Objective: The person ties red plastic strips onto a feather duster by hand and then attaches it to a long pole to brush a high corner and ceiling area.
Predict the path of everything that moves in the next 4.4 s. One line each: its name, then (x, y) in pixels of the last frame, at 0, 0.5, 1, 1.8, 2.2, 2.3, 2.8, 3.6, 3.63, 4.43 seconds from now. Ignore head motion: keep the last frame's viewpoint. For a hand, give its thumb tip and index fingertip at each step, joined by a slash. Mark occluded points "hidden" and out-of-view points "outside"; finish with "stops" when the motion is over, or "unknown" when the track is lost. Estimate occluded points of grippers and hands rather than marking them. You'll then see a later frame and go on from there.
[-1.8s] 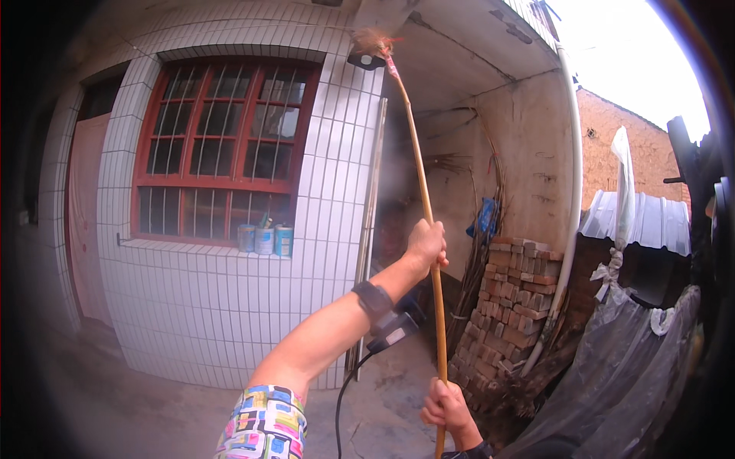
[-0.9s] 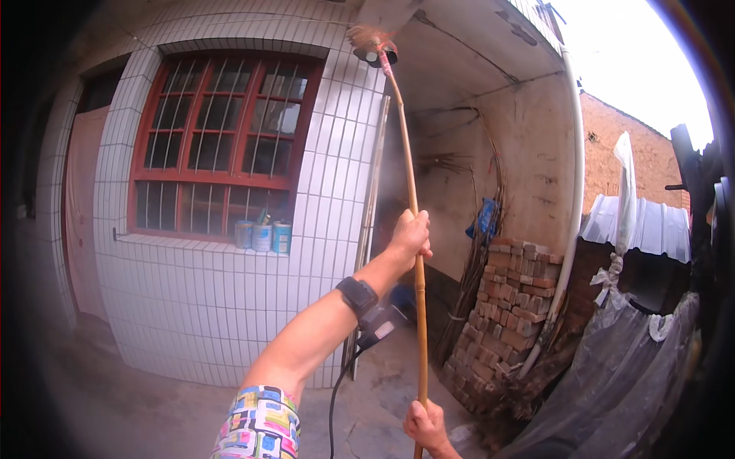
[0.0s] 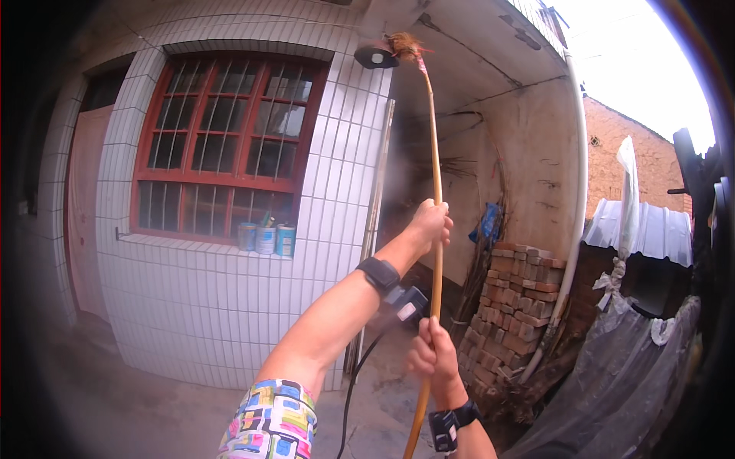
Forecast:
feather duster on a long bamboo pole: (439, 247) (431, 253) (431, 254) (438, 291) (450, 237) (450, 230) (416, 205) (358, 218) (357, 218) (308, 223)
hanging lamp with red shade: (376, 55) (377, 58) (388, 56) (382, 54) (398, 56) (398, 57) (370, 59) (360, 56) (357, 56) (350, 57)
left hand: (445, 202)/(446, 213) (435, 208)/(437, 221) (433, 211)/(435, 223) (439, 242)/(442, 254) (457, 244)/(459, 258) (459, 237)/(461, 252) (420, 192)/(425, 207) (366, 163)/(367, 176) (364, 161)/(366, 175) (327, 157)/(325, 174)
right hand: (437, 319)/(433, 342) (419, 351)/(413, 365) (413, 381)/(410, 394) (426, 432)/(429, 433) (427, 433)/(429, 433) (430, 431)/(431, 430) (420, 405)/(423, 409) (351, 342)/(358, 345) (350, 343)/(357, 345) (287, 354)/(294, 358)

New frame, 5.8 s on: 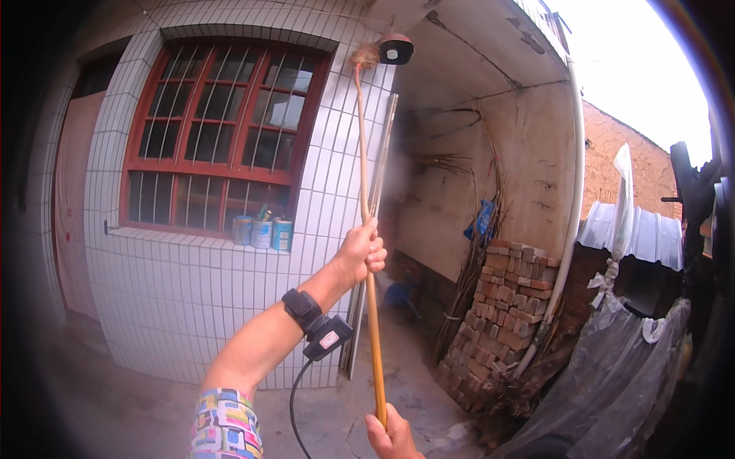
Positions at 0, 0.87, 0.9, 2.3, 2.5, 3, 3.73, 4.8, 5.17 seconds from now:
feather duster on a long bamboo pole: (366, 224) (402, 260) (406, 260) (447, 257) (455, 251) (454, 238) (486, 246) (496, 251) (492, 232)
hanging lamp with red shade: (395, 49) (396, 52) (396, 52) (403, 49) (402, 49) (417, 55) (419, 52) (431, 52) (436, 55)
left hand: (374, 217)/(372, 236) (412, 268)/(407, 287) (416, 269)/(411, 288) (450, 201)/(449, 217) (461, 225)/(458, 239) (457, 228)/(453, 241) (486, 251)/(487, 263) (498, 255)/(497, 267) (489, 237)/(489, 248)
right hand: (371, 415)/(374, 416) (393, 447)/(397, 451) (395, 448)/(398, 451) (444, 378)/(438, 393) (455, 394)/(447, 407) (431, 408)/(426, 410) (500, 387)/(498, 406) (499, 400)/(496, 418) (494, 386)/(491, 406)

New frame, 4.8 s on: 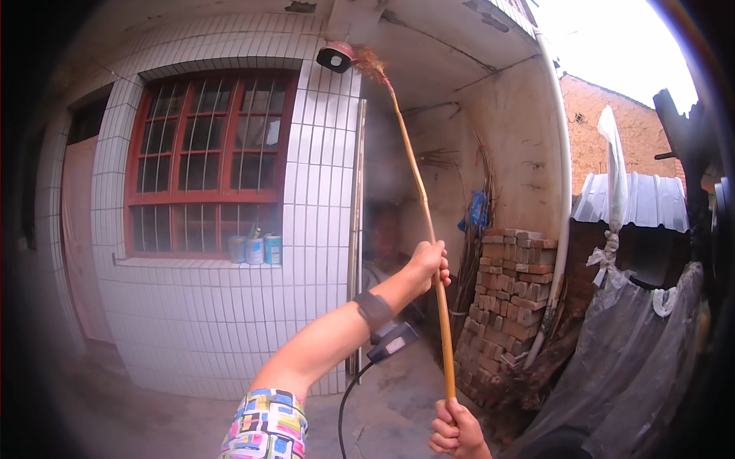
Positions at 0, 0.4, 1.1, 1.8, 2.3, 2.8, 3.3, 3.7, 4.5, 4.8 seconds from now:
feather duster on a long bamboo pole: (432, 235) (421, 216) (427, 250) (450, 212) (471, 198) (472, 200) (420, 148) (377, 146) (405, 135) (397, 137)
left hand: (443, 240)/(444, 253) (431, 223)/(433, 234) (442, 263)/(442, 276) (460, 225)/(462, 241) (487, 222)/(488, 242) (476, 230)/(484, 257) (424, 158)/(430, 186) (378, 156)/(379, 190) (408, 143)/(412, 171) (400, 144)/(405, 173)
right hand: (453, 396)/(448, 415) (437, 380)/(433, 401) (429, 431)/(429, 443) (448, 398)/(447, 400) (452, 407)/(449, 416) (426, 438)/(426, 437) (398, 401)/(394, 399) (377, 399)/(377, 394) (392, 380)/(390, 377) (390, 382)/(387, 377)

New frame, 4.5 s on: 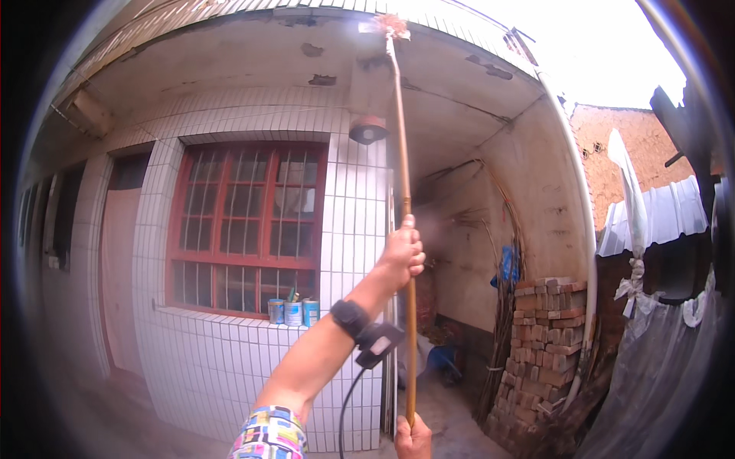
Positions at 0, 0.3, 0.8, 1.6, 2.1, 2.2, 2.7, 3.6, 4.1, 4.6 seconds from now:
feather duster on a long bamboo pole: (407, 210) (399, 212) (445, 207) (375, 168) (351, 160) (376, 162) (496, 179) (549, 167) (530, 182) (447, 180)
left hand: (409, 216)/(413, 240) (402, 218)/(407, 242) (449, 212)/(450, 237) (373, 214)/(385, 236) (356, 191)/(364, 210) (378, 194)/(384, 213) (432, 262)/(436, 280) (407, 329)/(407, 339) (446, 310)/(445, 319) (422, 254)/(420, 263)
right hand: (405, 421)/(404, 419) (402, 423)/(401, 419) (418, 419)/(415, 419) (372, 309)/(369, 333) (354, 281)/(350, 296) (374, 280)/(367, 294) (491, 250)/(485, 262) (544, 209)/(541, 217) (509, 247)/(504, 258) (418, 282)/(414, 295)

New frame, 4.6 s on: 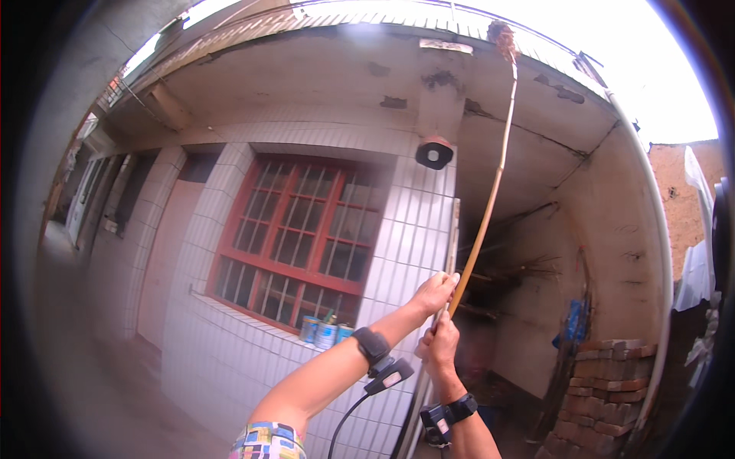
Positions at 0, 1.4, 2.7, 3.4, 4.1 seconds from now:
feather duster on a long bamboo pole: (498, 178) (235, 164) (245, 216) (251, 202) (330, 230)
left hand: (459, 275)/(457, 289) (233, 188)/(236, 200) (246, 226)/(253, 239) (258, 206)/(261, 221) (322, 248)/(322, 270)
right hand: (448, 313)/(438, 329) (224, 227)/(220, 236) (252, 338)/(252, 346) (237, 324)/(235, 332) (273, 382)/(267, 388)

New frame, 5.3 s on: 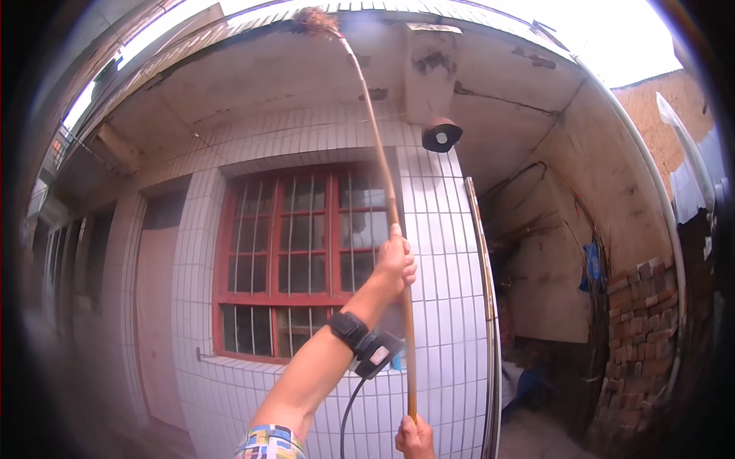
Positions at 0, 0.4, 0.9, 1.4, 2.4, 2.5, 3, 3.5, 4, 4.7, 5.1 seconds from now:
feather duster on a long bamboo pole: (392, 207) (440, 225) (394, 234) (260, 208) (408, 210) (416, 211) (457, 214) (448, 239) (421, 249) (391, 258) (383, 253)
left hand: (393, 225)/(404, 250) (437, 246)/(446, 271) (393, 263)/(407, 289) (285, 245)/(301, 262) (429, 273)/(444, 295) (438, 281)/(453, 303) (468, 320)/(477, 347) (440, 323)/(447, 351) (407, 333)/(410, 360) (392, 309)/(400, 331) (379, 312)/(383, 338)
right hand: (409, 421)/(402, 433) (419, 434)/(412, 447) (407, 452)/outside (313, 339)/(315, 354) (448, 385)/(445, 400) (454, 391)/(452, 406) (461, 431)/(458, 438) (430, 424)/(422, 437) (394, 426)/(386, 438) (379, 374)/(376, 387) (373, 386)/(368, 397)

